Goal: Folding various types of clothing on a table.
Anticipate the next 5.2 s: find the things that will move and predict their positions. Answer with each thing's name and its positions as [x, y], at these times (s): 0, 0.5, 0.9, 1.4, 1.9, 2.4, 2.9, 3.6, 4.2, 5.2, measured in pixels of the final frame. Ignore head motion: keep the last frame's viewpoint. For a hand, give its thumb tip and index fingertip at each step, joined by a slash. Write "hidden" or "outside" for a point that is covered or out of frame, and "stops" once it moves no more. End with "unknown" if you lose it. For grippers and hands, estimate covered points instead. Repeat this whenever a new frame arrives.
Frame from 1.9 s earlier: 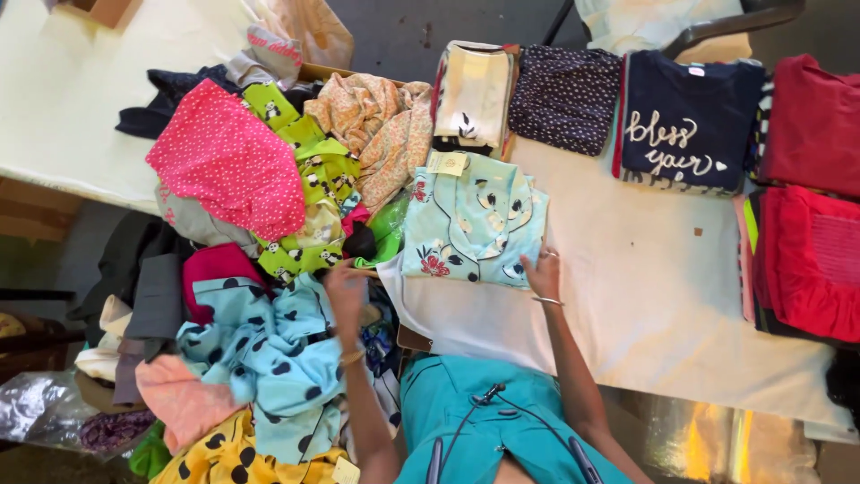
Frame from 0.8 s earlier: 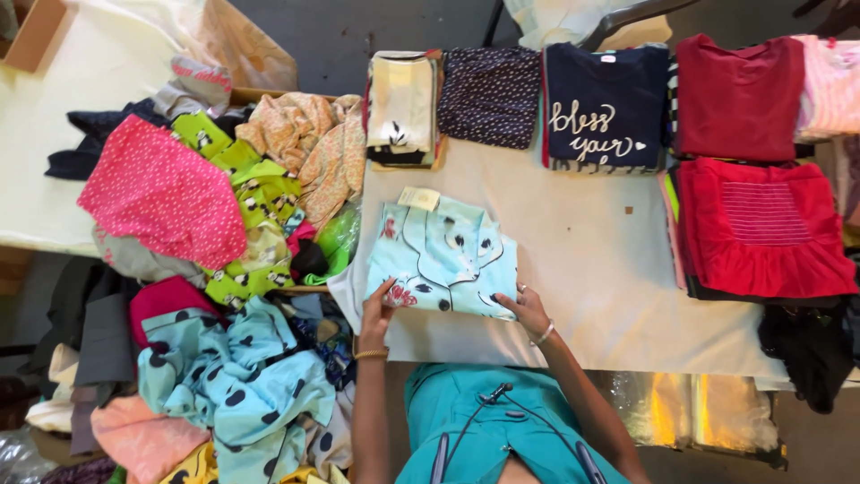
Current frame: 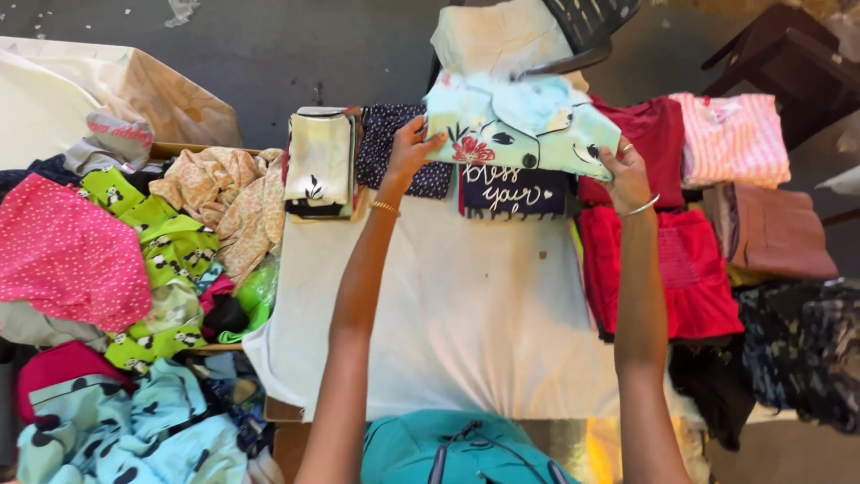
mint floral pajama shirt: [521, 124] [488, 164] stops
light blue polka dot shirt: [148, 437] [148, 437] [148, 437] [152, 452] [85, 395] [360, 350] [392, 321] [394, 324] [409, 333] [497, 320]
left hand: [443, 140]/[441, 128] [402, 306]/[402, 299] [292, 406]/[290, 402] [222, 435]/[220, 429] [184, 363]/[182, 354] [399, 464]/[405, 450] [437, 438]/[438, 427] [432, 372]/[440, 368] [364, 365]/[368, 345] [347, 220]/[343, 215]
right hand: [598, 152]/[595, 139] [545, 278]/[550, 271] [467, 379]/[469, 362] [403, 380]/[406, 361] [343, 394]/[338, 367] [439, 346]/[435, 331] [466, 335]/[471, 317] [461, 471]/[456, 460] [526, 397]/[518, 382] [687, 359]/[687, 359]

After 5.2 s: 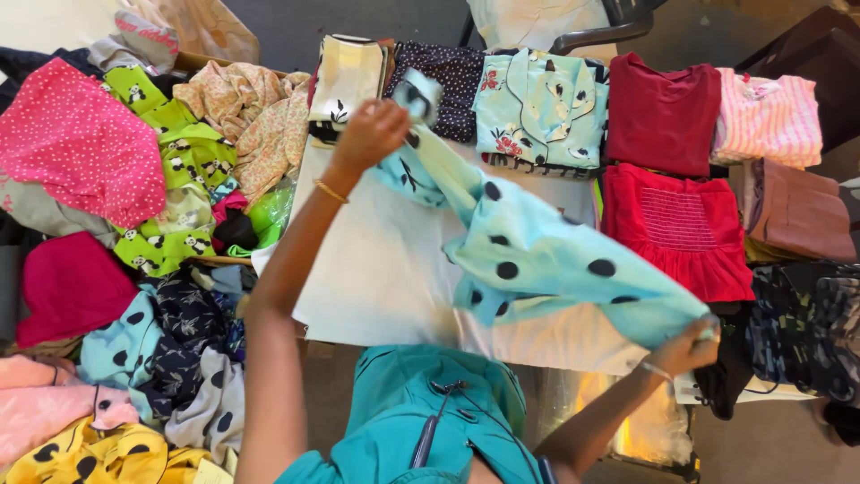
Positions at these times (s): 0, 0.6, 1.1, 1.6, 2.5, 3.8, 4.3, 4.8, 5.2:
light blue polka dot shirt: [531, 249] [448, 214] [420, 170] [426, 220] [429, 214] [410, 239] [428, 215] [538, 27] [431, 168]
left hand: [407, 128]/[403, 123] [415, 191]/[397, 187] [306, 151]/[275, 133] [392, 308]/[400, 274] outside [270, 289]/[290, 256] [266, 121]/[270, 128] outside [265, 245]/[275, 238]
right hand: [698, 315]/[697, 317] [422, 260]/[463, 223] [618, 217]/[622, 214] [514, 308]/[537, 287] [465, 284]/[468, 260] [576, 323]/[564, 312] [644, 198]/[636, 195] unknown

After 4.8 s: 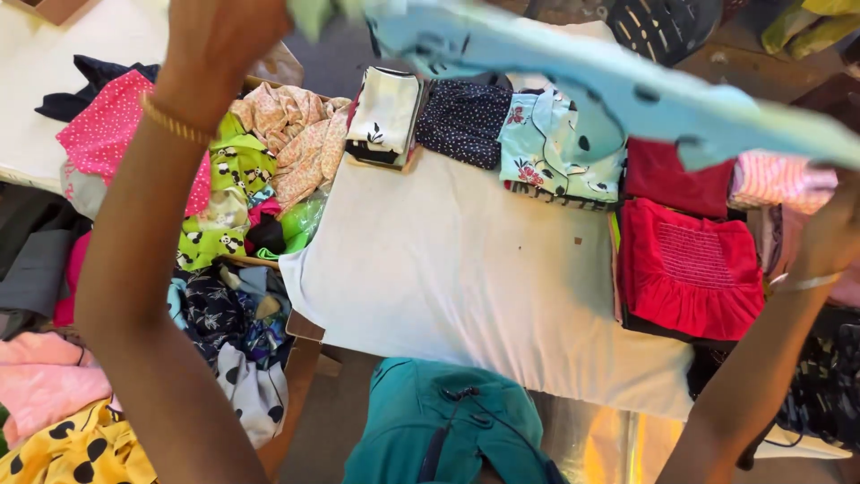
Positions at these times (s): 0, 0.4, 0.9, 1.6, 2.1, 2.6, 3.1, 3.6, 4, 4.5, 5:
light blue polka dot shirt: [578, 74] [464, 196] [442, 246] [444, 249] [454, 245] [455, 267] [438, 244] [549, 41] [483, 159] [436, 245] [455, 237]
left hand: [308, 17]/[289, 17] [312, 251]/[321, 245] [362, 317]/[368, 299] [390, 316]/[384, 301] [392, 332]/[387, 312] [337, 344]/[345, 312] [299, 269]/[305, 268] outside [272, 185]/[288, 178] [280, 377]/[299, 362] [310, 251]/[323, 248]

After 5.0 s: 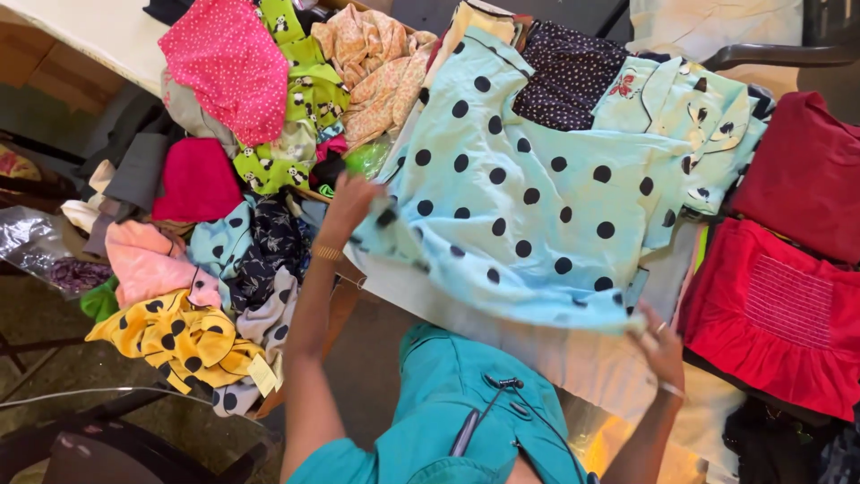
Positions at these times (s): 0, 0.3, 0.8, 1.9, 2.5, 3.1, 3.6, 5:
light blue polka dot shirt: [517, 208] [519, 197] [512, 199] [520, 230] [520, 234] [522, 228] [532, 222] [509, 239]
left hand: [365, 197]/[378, 195] [376, 184]/[360, 162] [384, 242]/[370, 227] [386, 264]/[377, 267] [374, 285]/[372, 287] [426, 247]/[421, 243] [476, 99]/[487, 86] [450, 164]/[452, 140]
right hand: [629, 332]/[638, 325] [633, 311]/[649, 315] [578, 307]/[605, 304] [602, 336]/[642, 353] [607, 360]/[613, 366] [590, 302]/[600, 297] [635, 219]/[655, 192] [611, 228]/[628, 206]

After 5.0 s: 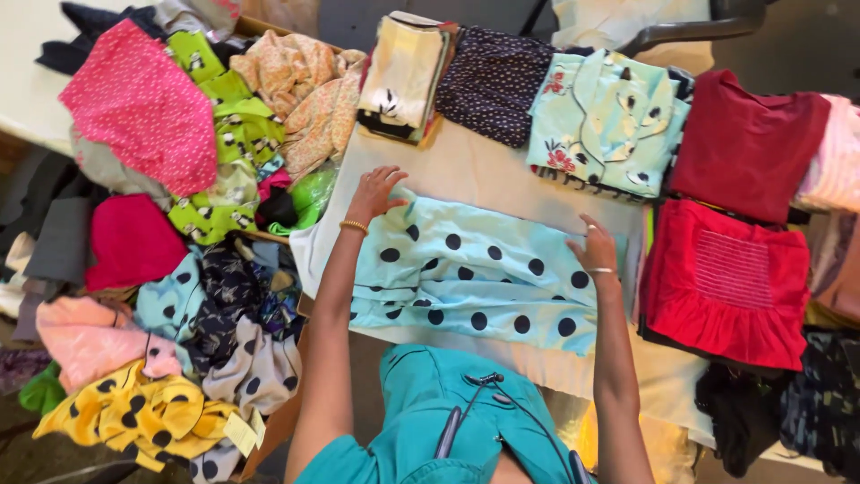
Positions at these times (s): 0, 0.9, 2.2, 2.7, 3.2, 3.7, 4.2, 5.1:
light blue polka dot shirt: [473, 269] [471, 251] [479, 277] [485, 275] [477, 280] [467, 274] [468, 290] [465, 268]
left hand: [402, 199]/[400, 175] [456, 253]/[456, 241] [380, 297]/[379, 272] [384, 307]/[382, 286] [377, 296]/[379, 290] [376, 301]/[375, 297] [320, 375]/[328, 353] [352, 221]/[353, 201]
right hand: [570, 243]/[584, 219] [583, 272]/[597, 264] [579, 325]/[584, 319] [599, 348]/[608, 344] [597, 377]/[597, 368] [587, 376]/[587, 367] [575, 434]/[581, 425] [591, 326]/[596, 318]

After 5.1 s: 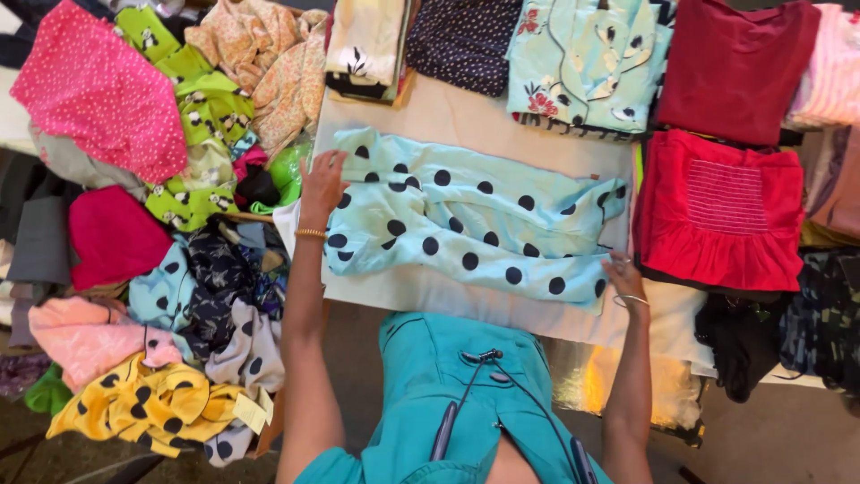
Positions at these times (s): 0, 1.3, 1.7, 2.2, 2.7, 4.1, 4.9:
light blue polka dot shirt: [470, 219] [467, 223] [476, 221] [477, 223] [470, 219] [416, 205] [423, 208]
left hand: [348, 184]/[346, 163] [440, 245]/[437, 239] [582, 315]/[594, 296] [593, 309]/[595, 305] [597, 303]/[602, 298] [486, 263]/[473, 237] [522, 285]/[525, 277]
right hand: [604, 262]/[608, 254] [620, 234]/[633, 232] [623, 244]/[630, 242] [614, 246]/[622, 254] [610, 197]/[634, 173] [507, 174]/[527, 167] [511, 171]/[523, 162]

